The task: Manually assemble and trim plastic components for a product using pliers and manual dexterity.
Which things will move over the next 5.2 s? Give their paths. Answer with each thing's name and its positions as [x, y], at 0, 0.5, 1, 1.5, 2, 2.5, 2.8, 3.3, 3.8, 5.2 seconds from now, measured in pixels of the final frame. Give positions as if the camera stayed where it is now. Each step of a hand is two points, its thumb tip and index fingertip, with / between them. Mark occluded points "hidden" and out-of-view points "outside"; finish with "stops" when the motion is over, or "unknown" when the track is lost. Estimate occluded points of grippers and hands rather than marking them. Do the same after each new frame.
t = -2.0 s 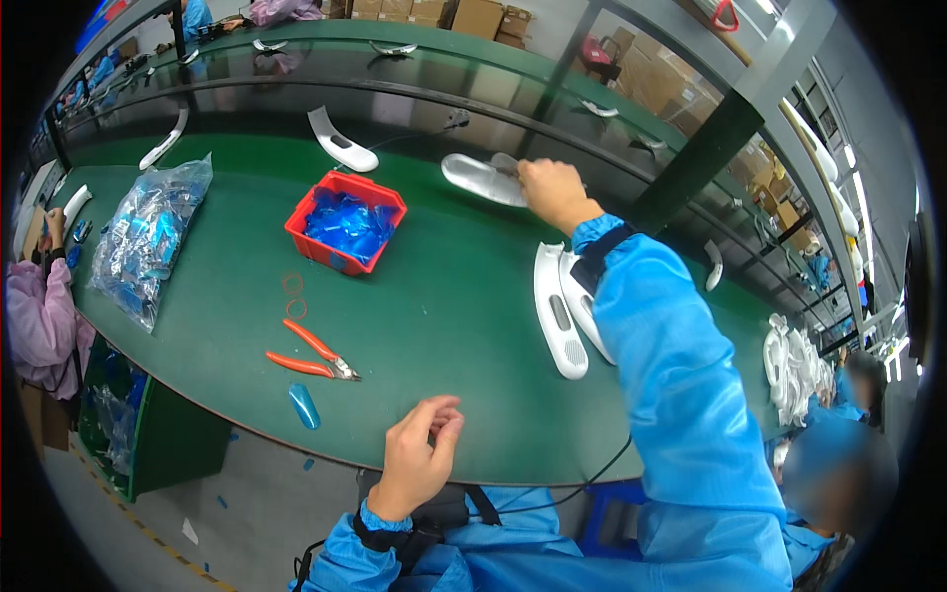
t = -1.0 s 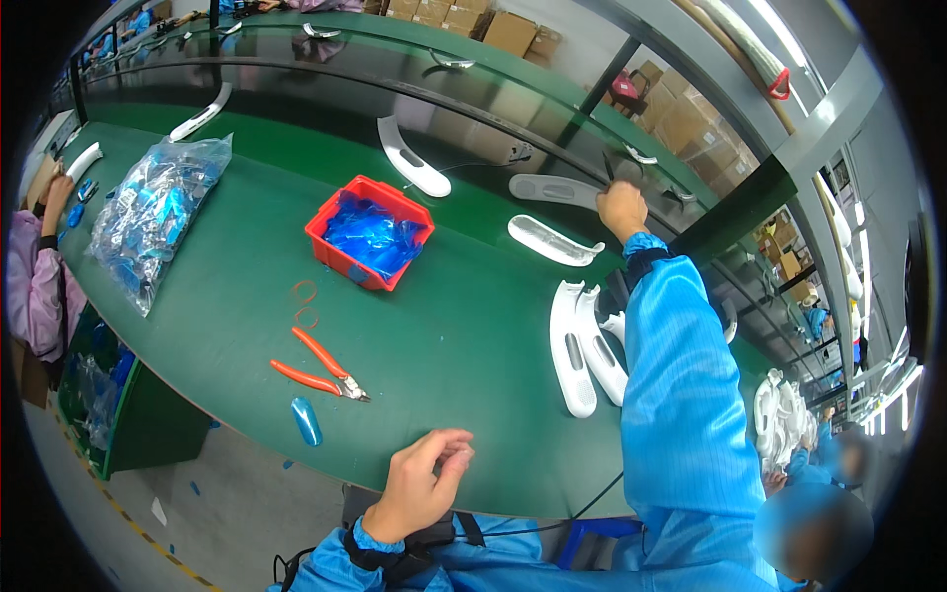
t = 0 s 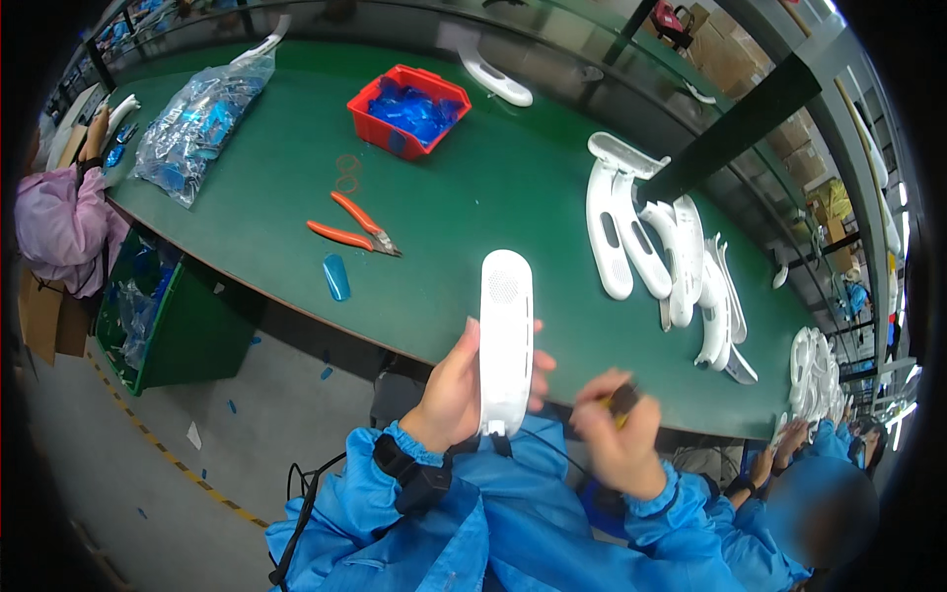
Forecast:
white plastic shell with grille: [506, 340] [528, 397] [529, 400] [530, 400] [532, 400] [531, 399] [530, 399] [535, 387] [536, 388] [537, 360]
yellow-handled cutting pliers: [617, 403] [605, 335] [591, 339] [595, 341] [596, 333] [596, 338] [588, 336] [606, 338] [604, 336] [595, 346]
left hand: [462, 312]/[531, 320] [504, 380]/[554, 410] [504, 382]/[554, 403] [506, 385]/[555, 406] [507, 385]/[555, 410] [508, 385]/[555, 411] [508, 389]/[556, 410] [530, 427]/[538, 412] [528, 425]/[539, 413] [525, 419]/[527, 404]
right hand: [575, 407]/[581, 394] [607, 328]/[576, 338] [587, 328]/[566, 345] [593, 333]/[572, 350] [591, 329]/[569, 348] [592, 329]/[571, 348] [580, 326]/[563, 348] [605, 325]/[586, 346] [599, 322]/[581, 340] [586, 337]/[570, 355]

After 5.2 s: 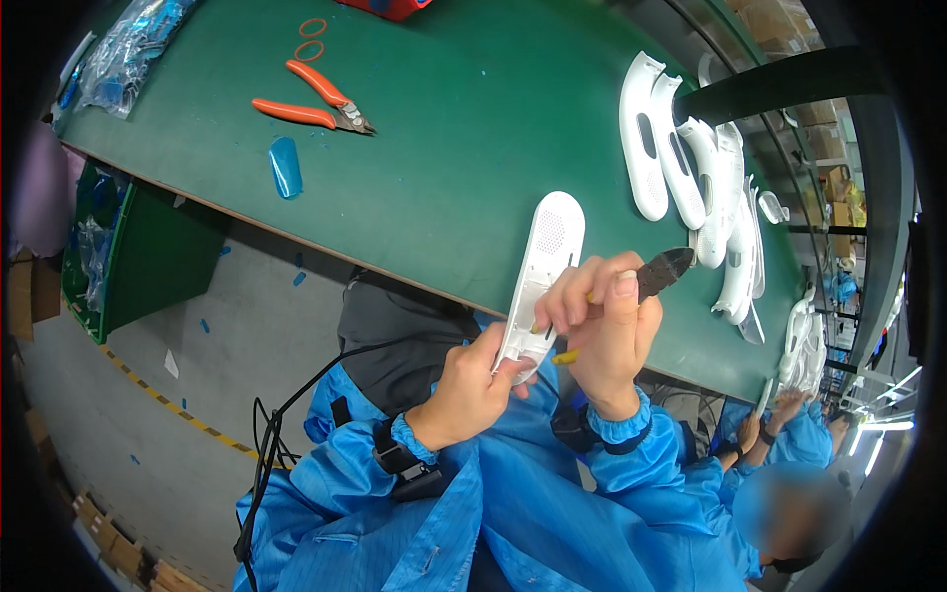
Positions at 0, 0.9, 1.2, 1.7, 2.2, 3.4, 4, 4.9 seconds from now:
yellow-handled cutting pliers: [633, 284] [639, 288] [636, 284] [639, 281] hidden [627, 320] [646, 330] [635, 291]

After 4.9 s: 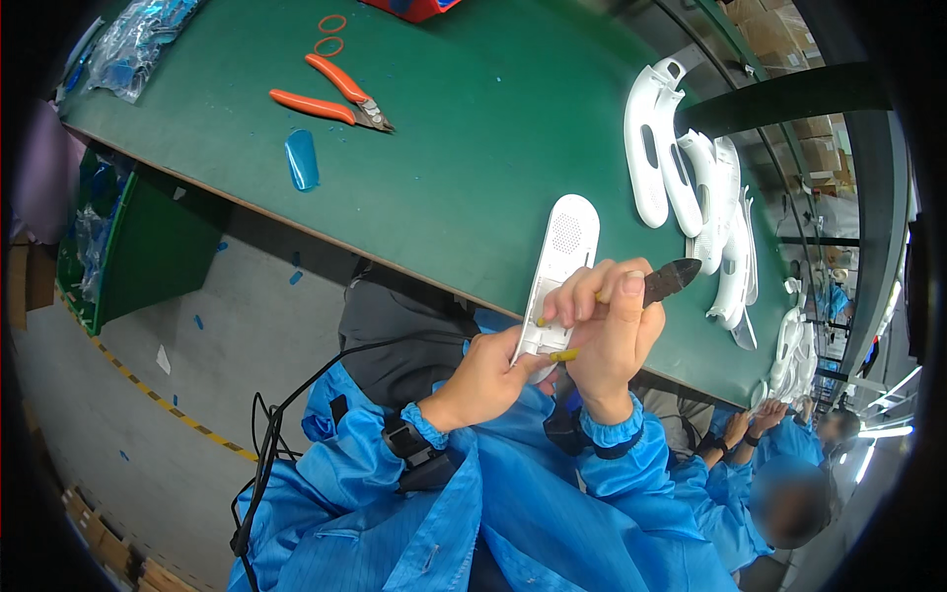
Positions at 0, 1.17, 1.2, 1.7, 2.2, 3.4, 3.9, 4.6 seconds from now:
white plastic shell with grille: [556, 281] outside outside outside [694, 79] stops
white plastic shell with grille: hidden hidden hidden hidden hidden [691, 323] [525, 317] [536, 324]
yellow-handled cutting pliers: [639, 290] [674, 8] outside [671, 33] [766, 145] [771, 226] [638, 187] [644, 264]
left hand: [545, 356]/[557, 345] [533, 238]/[519, 160] [524, 235]/[518, 172] [494, 212]/[501, 184] [488, 213]/[495, 191] [565, 274]/[568, 229] [487, 291]/[555, 340] [506, 311]/[559, 348]
right hand: [634, 274]/[606, 296] [665, 25]/[676, 25] [656, 11]/[667, 10] [661, 43]/[669, 44] [752, 150]/[759, 161] [761, 238]/[735, 227] [633, 179]/[604, 190] [649, 255]/[612, 269]

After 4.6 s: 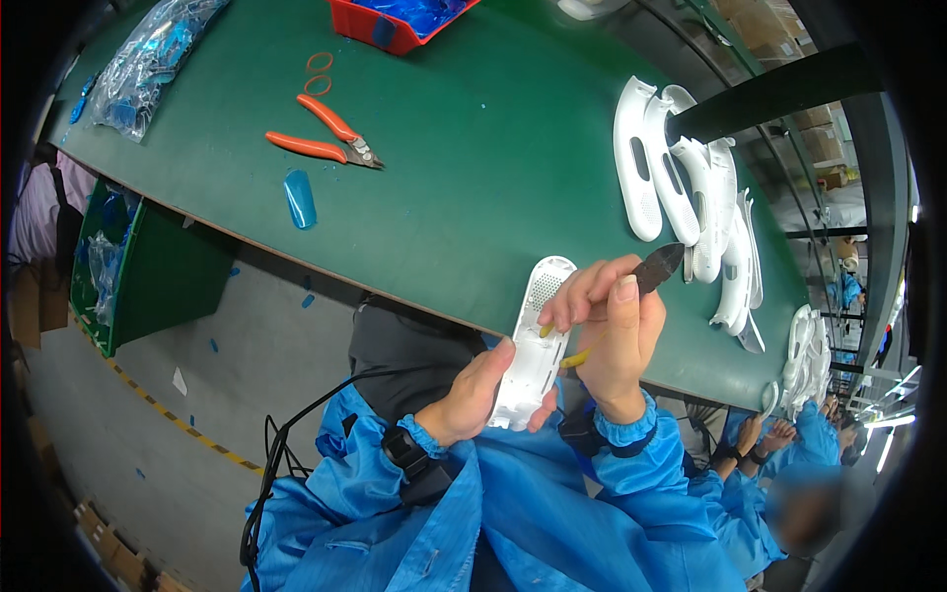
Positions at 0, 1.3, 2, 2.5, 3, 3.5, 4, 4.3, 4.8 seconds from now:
white plastic shell with grille: [533, 345] [535, 346] [534, 346] [540, 342] [540, 341] [541, 343] [539, 342] [533, 347] [533, 295]
yellow-handled cutting pliers: [629, 284] [628, 271] [614, 312] [643, 300] [651, 304] [641, 294] [612, 296] [627, 269] [616, 291]
left hand: [501, 334]/[557, 367] [504, 341]/[556, 375] [506, 337]/[552, 386] [506, 341]/[557, 371] [508, 342]/[555, 387] [511, 345]/[555, 390] [514, 345]/[557, 386] [524, 417]/[532, 392] [525, 368]/[532, 357]
right hand: [632, 275]/[598, 290] [634, 259]/[598, 281] [601, 302]/[577, 314] [641, 288]/[613, 307] [645, 291]/[614, 308] [635, 286]/[604, 303] [593, 275]/[577, 289] [617, 254]/[597, 268] [615, 274]/[585, 301]

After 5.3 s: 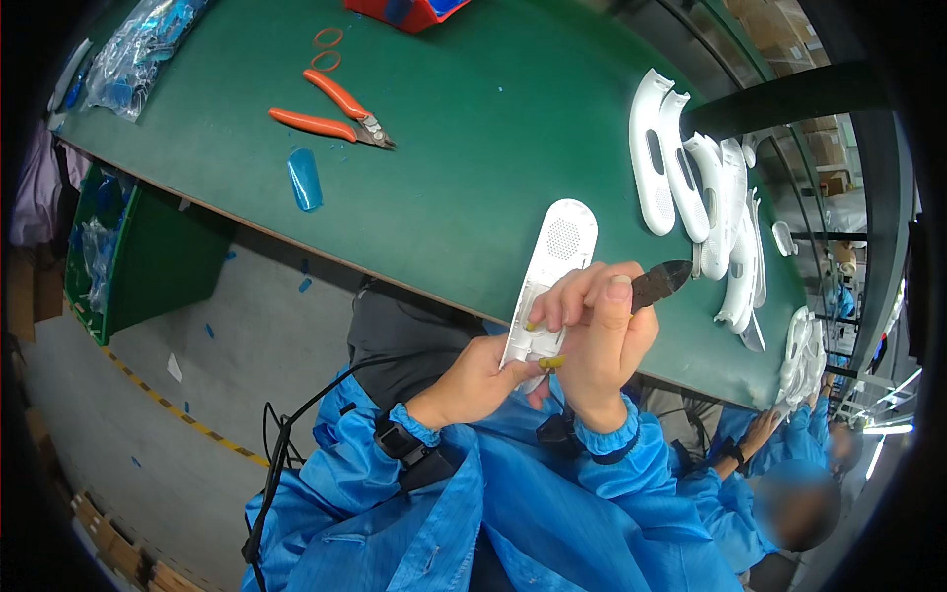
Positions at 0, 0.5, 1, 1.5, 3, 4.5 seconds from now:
white plastic shell with grille: [547, 289] [550, 288] [550, 291] [551, 287] [553, 286] outside
yellow-handled cutting pliers: [627, 296] [620, 304] [625, 275] [639, 285] [687, 312] [720, 50]
left hand: [538, 363]/[552, 359] [541, 364]/[549, 361] [539, 371]/[548, 362] [530, 357]/[536, 357] [531, 353]/[538, 353] [500, 235]/[505, 162]
right hand: [619, 277]/[590, 292] [605, 288]/[579, 300] [616, 257]/[586, 283] [633, 273]/[603, 292] [666, 296]/[640, 302] [692, 46]/[704, 60]

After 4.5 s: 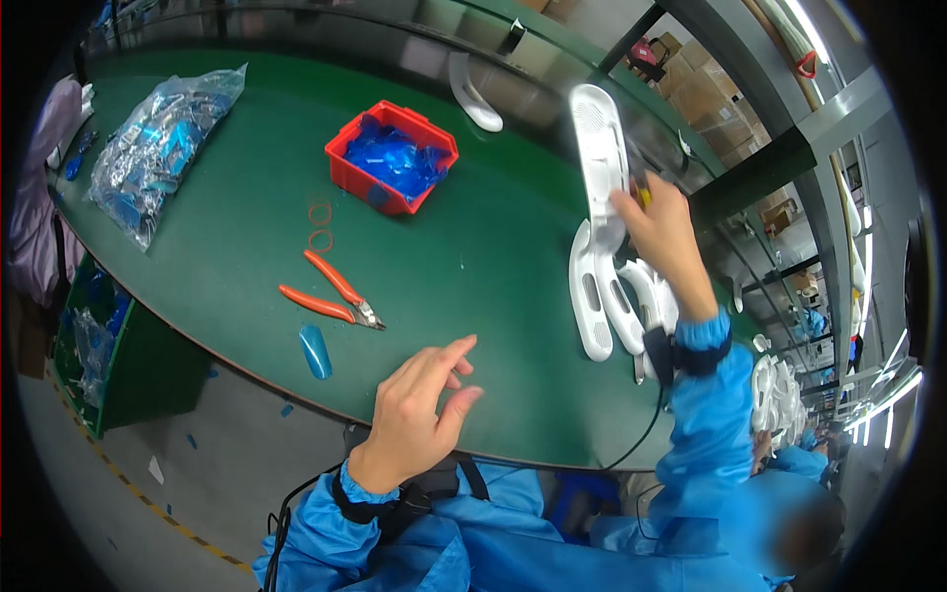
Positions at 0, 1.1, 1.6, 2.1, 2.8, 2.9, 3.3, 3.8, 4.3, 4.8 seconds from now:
white plastic shell with grille: [602, 163] [617, 248] [617, 248] [617, 248] [617, 248] [617, 248] [617, 248] hidden hidden hidden
white plastic shell with grille: hidden [535, 108] [566, 397] [515, 454] stops
yellow-handled cutting pliers: [642, 192] [570, 99] [618, 283] [593, 344] [587, 407] [587, 410] [573, 408] [579, 415] [586, 400] [587, 407]
left hand: [473, 392]/[473, 340] [453, 377]/[456, 356] [488, 412]/[511, 376] [489, 458]/[539, 474] [475, 453]/[539, 479] stops
right hand: [618, 197]/[629, 204] [555, 106]/[571, 104] [592, 311]/[586, 303] [592, 345]/[566, 346] [588, 406]/[556, 413] [585, 408]/[559, 418] [565, 404]/[542, 412] [574, 410]/[550, 420] [577, 391]/[558, 405] [581, 399]/[561, 412]

